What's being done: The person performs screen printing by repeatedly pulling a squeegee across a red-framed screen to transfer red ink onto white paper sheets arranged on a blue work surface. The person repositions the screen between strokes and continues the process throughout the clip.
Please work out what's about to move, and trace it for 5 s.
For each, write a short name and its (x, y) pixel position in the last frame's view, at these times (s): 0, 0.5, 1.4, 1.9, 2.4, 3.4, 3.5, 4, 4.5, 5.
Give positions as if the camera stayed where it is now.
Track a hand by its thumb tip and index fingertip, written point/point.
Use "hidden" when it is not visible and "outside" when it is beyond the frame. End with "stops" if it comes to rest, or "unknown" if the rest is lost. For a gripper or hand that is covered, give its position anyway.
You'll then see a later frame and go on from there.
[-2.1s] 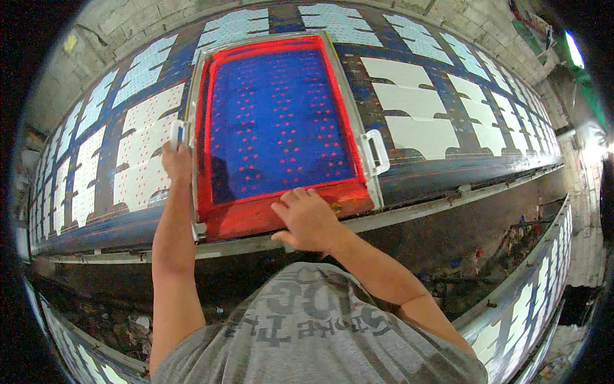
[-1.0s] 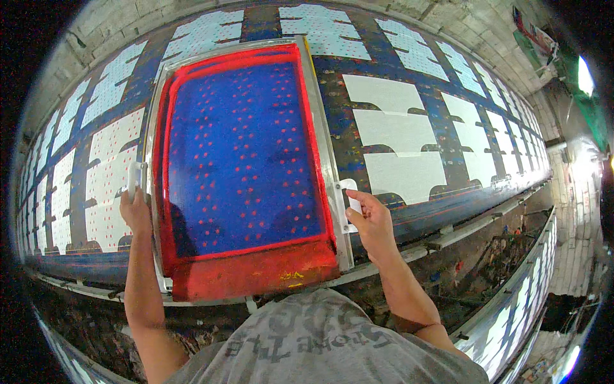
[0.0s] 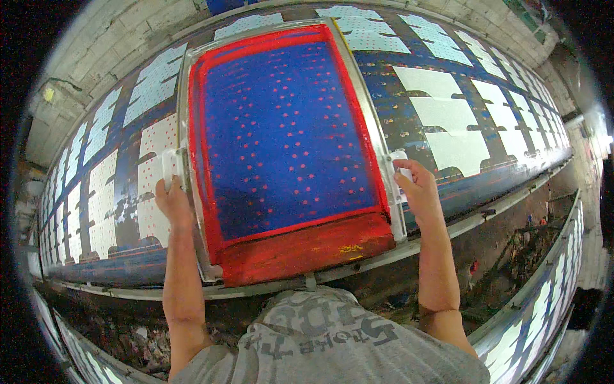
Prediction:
metal-framed printing screen with blue mesh and red border: (290, 144) (322, 141) (307, 144) (299, 148) (310, 148) (310, 153) (310, 159) (310, 157) (317, 149) (302, 146)
red ink-stained squeegee: (309, 250) (339, 244) (332, 233) (336, 239) (318, 140) (298, 73) (300, 80) (323, 183) (338, 243) (314, 240)
left hand: (174, 177)/(171, 176) (200, 173)/(188, 175) (219, 176)/(212, 175) (223, 175)/(211, 165) (218, 181)/(206, 171) (210, 183)/(203, 176) (210, 179)/(203, 175) (212, 169)/(203, 165) (211, 166)/(201, 162) (200, 173)/(191, 172)
right hand: (396, 176)/(395, 165) (422, 177)/(418, 168) (370, 242)/(351, 227) (363, 242)/(340, 230) (332, 143)/(316, 136) (305, 72)/(295, 68) (307, 83)/(297, 79) (338, 181)/(326, 175) (337, 259)/(333, 236) (390, 224)/(392, 202)

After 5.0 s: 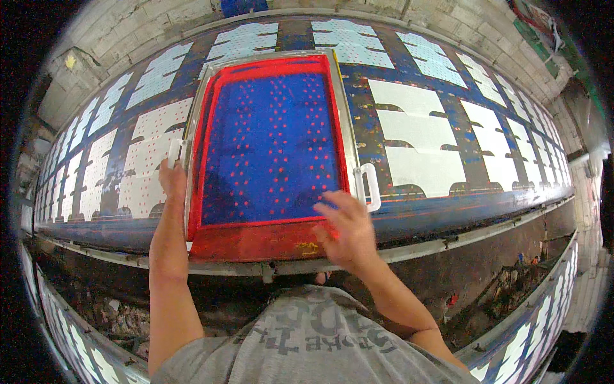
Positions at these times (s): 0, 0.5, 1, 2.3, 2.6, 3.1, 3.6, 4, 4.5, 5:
metal-framed printing screen with blue mesh and red border: (272, 151) (272, 151) (295, 142) (424, 145) (400, 147) (410, 149) (413, 153) (409, 149) (403, 147) (401, 144)
red ink-stained squeegee: (269, 241) (272, 247) (290, 242) (431, 224) (436, 222) (434, 210) (438, 227) (429, 168) (397, 80) (391, 69)
left hand: (176, 161)/(169, 159) (175, 165)/(171, 165) (174, 159)/(172, 159) (314, 143)/(305, 142) (318, 147)/(310, 146) (330, 145)/(318, 133) (335, 147)/(323, 133) (331, 149)/(318, 134) (328, 158)/(315, 141) (330, 158)/(316, 141)
right hand: (319, 231)/(320, 208) (368, 202)/(370, 187) (394, 184)/(397, 169) (482, 192)/(484, 181) (455, 239)/(452, 222) (447, 213)/(435, 204) (450, 228)/(439, 216) (439, 171)/(428, 162) (403, 82)/(394, 76) (396, 71)/(390, 63)

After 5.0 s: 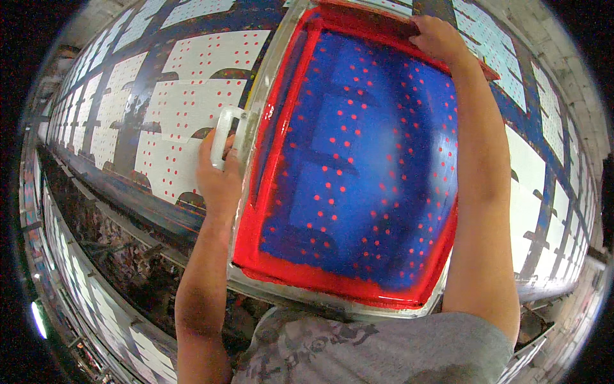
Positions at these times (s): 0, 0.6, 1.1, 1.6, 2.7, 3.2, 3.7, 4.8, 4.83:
metal-framed printing screen with blue mesh and red border: (360, 154) (365, 167) (369, 171) (373, 154) (388, 169) (468, 196) (515, 226) (503, 218) (505, 218)
red ink-stained squeegee: (408, 33) (391, 137) (345, 277) (340, 298) (337, 286) (415, 289) (472, 299) (486, 303) (486, 303)
left hand: (231, 153)/(217, 129) (234, 142)/(223, 120) (242, 130)/(233, 111) (231, 119)/(221, 106) (217, 122)/(210, 121) (297, 116)/(293, 125) (428, 177)/(418, 177) (444, 198)/(437, 182) (446, 199)/(439, 178)
right hand: (414, 38)/(410, 24) (401, 145)/(393, 127) (360, 283)/(350, 267) (320, 312)/(333, 294) (458, 285)/(468, 265) (509, 270)/(514, 257) (528, 275)/(530, 266) (492, 311)/(494, 304) (492, 309)/(493, 302)

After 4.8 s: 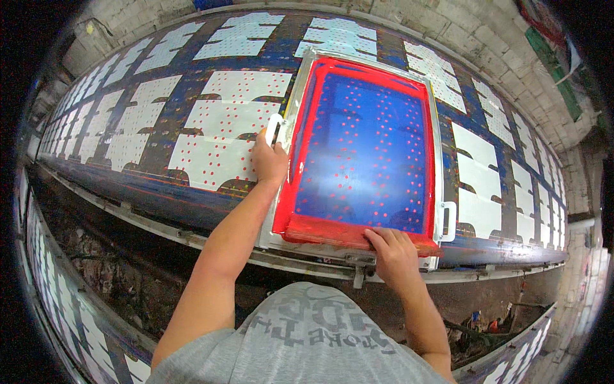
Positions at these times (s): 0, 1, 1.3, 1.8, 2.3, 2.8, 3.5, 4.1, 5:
metal-framed printing screen with blue mesh and red border: (365, 154) (363, 157) (361, 153) (357, 151) (361, 157) (363, 160) (361, 154) (370, 158) (428, 164)
red ink-stained squeegee: (363, 237) (372, 165) (376, 105) (376, 74) (376, 107) (370, 196) (366, 248) (351, 248) (412, 245)
left hand: (278, 143)/(267, 129) (272, 144)/(264, 128) (269, 148)/(259, 130) (266, 153)/(256, 134) (269, 146)/(260, 131) (274, 138)/(263, 124) (261, 131)/(253, 121) (248, 136)/(243, 131) (304, 127)/(298, 125)
right hand: (380, 248)/(371, 234) (384, 173)/(373, 160) (382, 109)/(373, 100) (384, 78)/(377, 70) (384, 108)/(374, 102) (380, 198)/(371, 189) (349, 269)/(358, 246) (438, 223)/(443, 209) (482, 216)/(484, 206)

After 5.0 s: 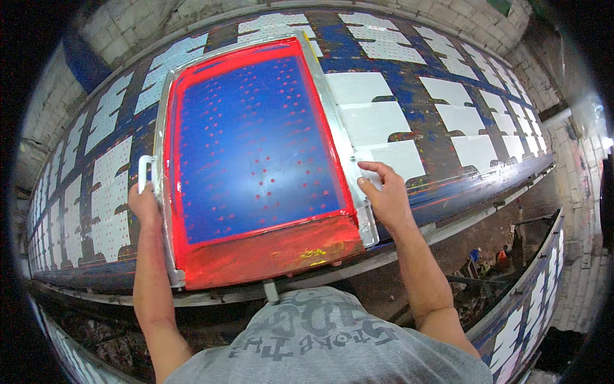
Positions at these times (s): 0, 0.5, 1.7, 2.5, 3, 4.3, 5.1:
metal-framed printing screen with blue mesh and red border: (255, 154) (353, 137) (350, 145) (354, 148) (351, 144) (349, 150) (353, 147)
red ink-stained squeegee: (273, 253) (373, 235) (385, 226) (386, 230) (356, 120) (352, 118) (387, 230)
left hand: (148, 183)/(146, 182) (223, 165)/(220, 165) (255, 165)/(244, 161) (262, 164)/(245, 149) (257, 172)/(239, 156) (255, 170)/(239, 156) (250, 158)/(234, 147)
right hand: (359, 181)/(361, 165) (438, 174)/(436, 165) (418, 230)/(405, 219) (402, 232)/(383, 221) (365, 126)/(348, 117) (360, 118)/(347, 115) (381, 250)/(379, 227)

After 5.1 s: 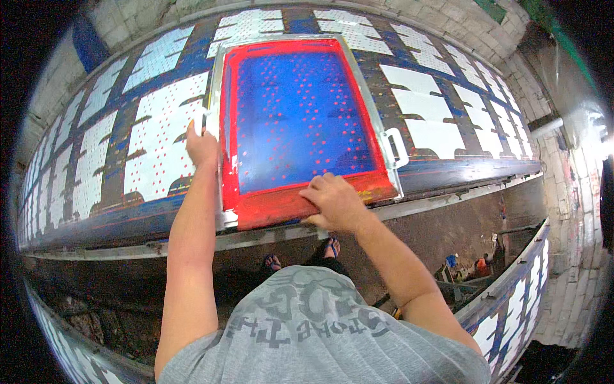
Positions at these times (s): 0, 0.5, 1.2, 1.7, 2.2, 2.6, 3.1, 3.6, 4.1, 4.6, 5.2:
metal-framed printing screen with blue mesh and red border: (299, 125) (288, 125) (304, 117) (353, 106) (421, 114) (426, 117) (411, 121) (415, 120) (415, 123) (412, 123) (407, 121)
red ink-stained squeegee: (315, 200) (291, 212) (314, 209) (363, 189) (435, 183) (438, 184) (442, 181) (446, 168) (450, 179) (425, 111) (398, 56)
left hand: (203, 130)/(191, 120) (191, 137)/(181, 125) (186, 143)/(183, 142) (220, 117)/(219, 119) (333, 110)/(329, 110) (350, 114)/(343, 115) (353, 117)/(348, 115) (359, 117)/(348, 111) (356, 98)/(344, 94) (356, 103)/(348, 98) (355, 106)/(348, 100)
right hand: (308, 220)/(305, 195) (370, 183)/(373, 162) (396, 155)/(394, 145) (431, 139)/(431, 129) (469, 148)/(467, 143) (476, 155)/(474, 149) (460, 194)/(457, 182) (456, 170)/(445, 164) (459, 184)/(450, 173) (431, 114)/(422, 107) (403, 56)/(394, 50)

